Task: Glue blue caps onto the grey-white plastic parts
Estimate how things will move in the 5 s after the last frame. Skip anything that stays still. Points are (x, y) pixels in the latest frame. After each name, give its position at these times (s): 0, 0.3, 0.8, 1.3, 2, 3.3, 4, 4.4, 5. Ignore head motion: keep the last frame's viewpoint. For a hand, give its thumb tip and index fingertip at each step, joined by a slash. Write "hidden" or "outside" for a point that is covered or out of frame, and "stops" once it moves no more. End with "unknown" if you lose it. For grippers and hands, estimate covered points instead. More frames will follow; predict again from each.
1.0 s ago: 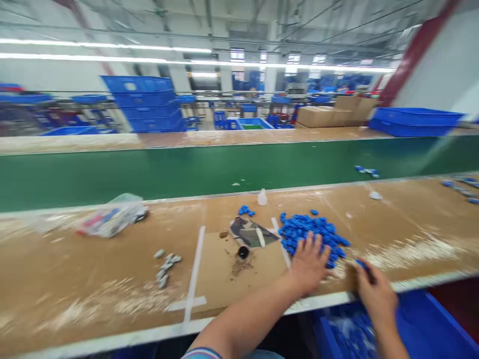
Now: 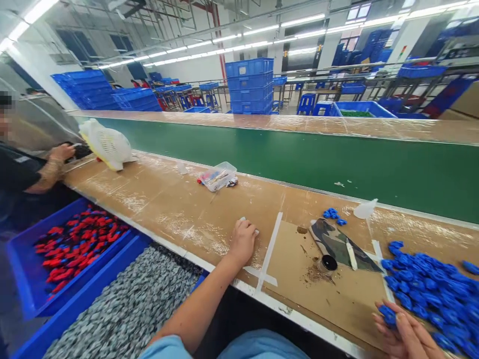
blue cap: (388, 315) (370, 300) (353, 276) (333, 259) (337, 260) (323, 273) (323, 277) stops
grey-white plastic part: (253, 232) (275, 239) (316, 276) (314, 274) (315, 274) (316, 275) stops
left hand: (253, 232)/(257, 233) (273, 245)/(277, 241) (321, 284)/(317, 275) (320, 280)/(318, 273) (319, 280)/(319, 273) (320, 276)/(316, 277) (324, 283)/(317, 284) stops
right hand: (390, 315)/(386, 306) (375, 301)/(364, 290) (355, 287)/(351, 274) (342, 269)/(334, 259) (341, 267)/(336, 262) (328, 285)/(324, 276) (330, 288)/(322, 282) stops

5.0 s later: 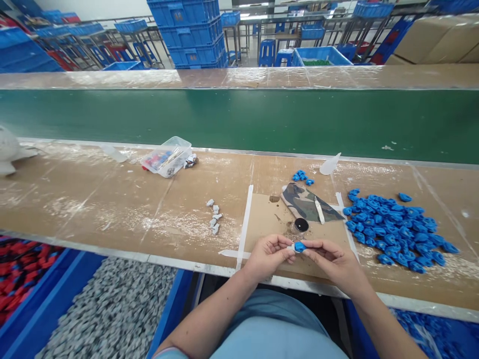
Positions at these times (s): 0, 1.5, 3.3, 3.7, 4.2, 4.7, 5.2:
blue cap: (299, 246) (299, 247) (258, 183) stops
grey-white plastic part: (293, 247) (294, 248) (253, 181) stops
blue cap: hidden hidden (334, 241) (308, 226) (305, 226) (310, 228) (293, 248)
grey-white plastic part: hidden hidden (231, 235) (274, 248) (282, 247) (287, 245) (287, 249)
left hand: (298, 250)/(293, 247) (299, 249)/(299, 254) (233, 238)/(236, 232) (286, 253)/(276, 249) (292, 251)/(287, 242) (294, 246)/(290, 239) (296, 253)/(291, 244)
right hand: (304, 251)/(299, 245) (302, 252)/(297, 248) (330, 249)/(328, 237) (315, 231)/(308, 223) (313, 229)/(303, 223) (313, 231)/(308, 223) (300, 249)/(292, 245)

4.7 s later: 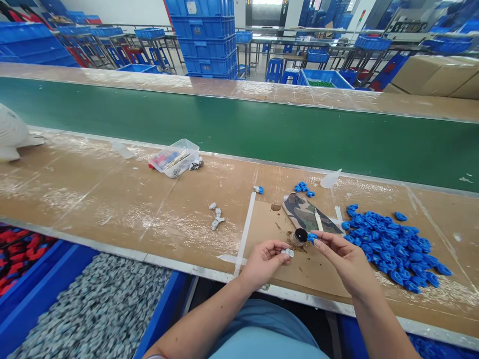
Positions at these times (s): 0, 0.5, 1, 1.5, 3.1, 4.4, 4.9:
blue cap: (311, 238) (294, 256) (292, 258) (299, 257) (265, 198) stops
grey-white plastic part: (288, 253) (287, 257) (288, 260) (295, 261) (264, 198) stops
blue cap: hidden hidden hidden hidden (347, 253) (310, 237) (294, 253)
grey-white plastic part: hidden hidden hidden hidden (210, 205) (291, 253) (287, 255)
left hand: (295, 255)/(290, 249) (297, 262)/(291, 253) (295, 262)/(291, 255) (301, 263)/(295, 259) (215, 206)/(219, 202) (297, 258)/(290, 250) (297, 261)/(291, 251)
right hand: (314, 242)/(309, 234) (300, 259)/(292, 255) (297, 263)/(290, 259) (301, 264)/(294, 255) (343, 257)/(342, 247) (312, 241)/(307, 235) (299, 258)/(293, 251)

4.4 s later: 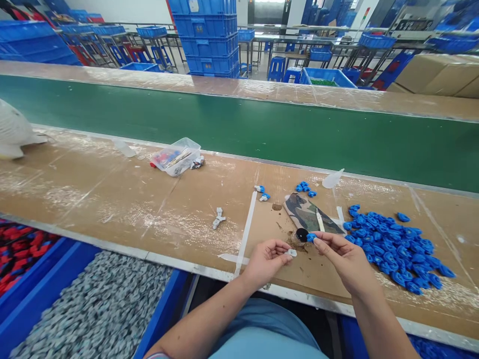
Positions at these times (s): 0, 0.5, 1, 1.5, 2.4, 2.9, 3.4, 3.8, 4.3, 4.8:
blue cap: (311, 237) (295, 253) (295, 259) (296, 254) (288, 250) (253, 197) (252, 192) stops
grey-white plastic part: (292, 253) (288, 255) (289, 262) (290, 257) (282, 251) (248, 198) stops
blue cap: hidden hidden hidden hidden (364, 256) (349, 251) (333, 246) (320, 241) (308, 236) (311, 236)
grey-white plastic part: hidden hidden hidden hidden hidden hidden (222, 211) (264, 233) (285, 249) (284, 248)
left hand: (298, 258)/(291, 250) (298, 261)/(292, 251) (300, 267)/(293, 253) (299, 257)/(290, 246) (287, 250)/(289, 242) (245, 201)/(250, 196) (221, 211)/(225, 209) (265, 234)/(263, 227) (290, 252)/(286, 245) (290, 252)/(286, 245)
right hand: (313, 241)/(308, 235) (300, 258)/(294, 251) (299, 264)/(292, 261) (302, 264)/(295, 253) (369, 267)/(362, 258) unknown

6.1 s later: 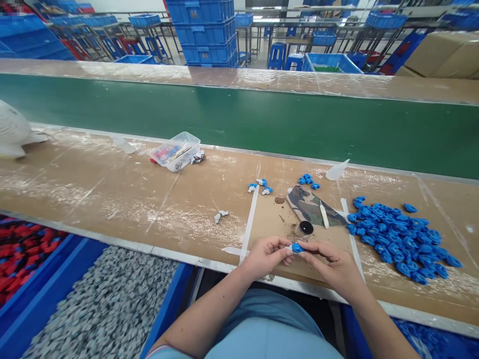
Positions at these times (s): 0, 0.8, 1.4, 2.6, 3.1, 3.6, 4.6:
blue cap: (296, 247) (297, 250) (296, 252) (276, 222) (251, 188) stops
grey-white plastic part: (290, 248) (291, 251) (290, 254) (271, 224) (247, 191) (249, 186) (249, 186)
blue cap: hidden hidden hidden (356, 230) (351, 230) (346, 235) (334, 248)
grey-white plastic part: (218, 217) (218, 217) (218, 217) (218, 217) (217, 217) (216, 218) (289, 243)
left hand: (297, 251)/(296, 249) (299, 253)/(299, 252) (298, 255)/(303, 257) (274, 226)/(271, 236) (251, 196)/(249, 196) (218, 220)/(223, 212) (295, 250)/(292, 238)
right hand: (302, 253)/(295, 246) (303, 256)/(297, 249) (306, 259)/(294, 253) (360, 238)/(352, 234) (358, 232)/(361, 233) unknown

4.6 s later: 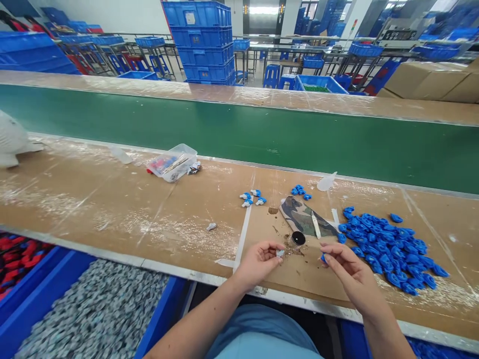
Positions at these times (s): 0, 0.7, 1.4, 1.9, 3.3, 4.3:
blue cap: (324, 258) (309, 239) (308, 236) (299, 251) (289, 260) (294, 268)
grey-white plastic part: (281, 253) (281, 251) (282, 254) (285, 257) (283, 262) (289, 269)
left hand: (287, 261)/(284, 249) (284, 255)/(285, 248) (287, 258)/(284, 251) (290, 263)/(285, 250) (288, 263)/(281, 278) (293, 266)/(283, 283)
right hand: (324, 255)/(319, 248) (312, 244)/(306, 234) (310, 239)/(306, 233) (300, 256)/(295, 248) (292, 265)/(286, 257) (297, 274)/(290, 265)

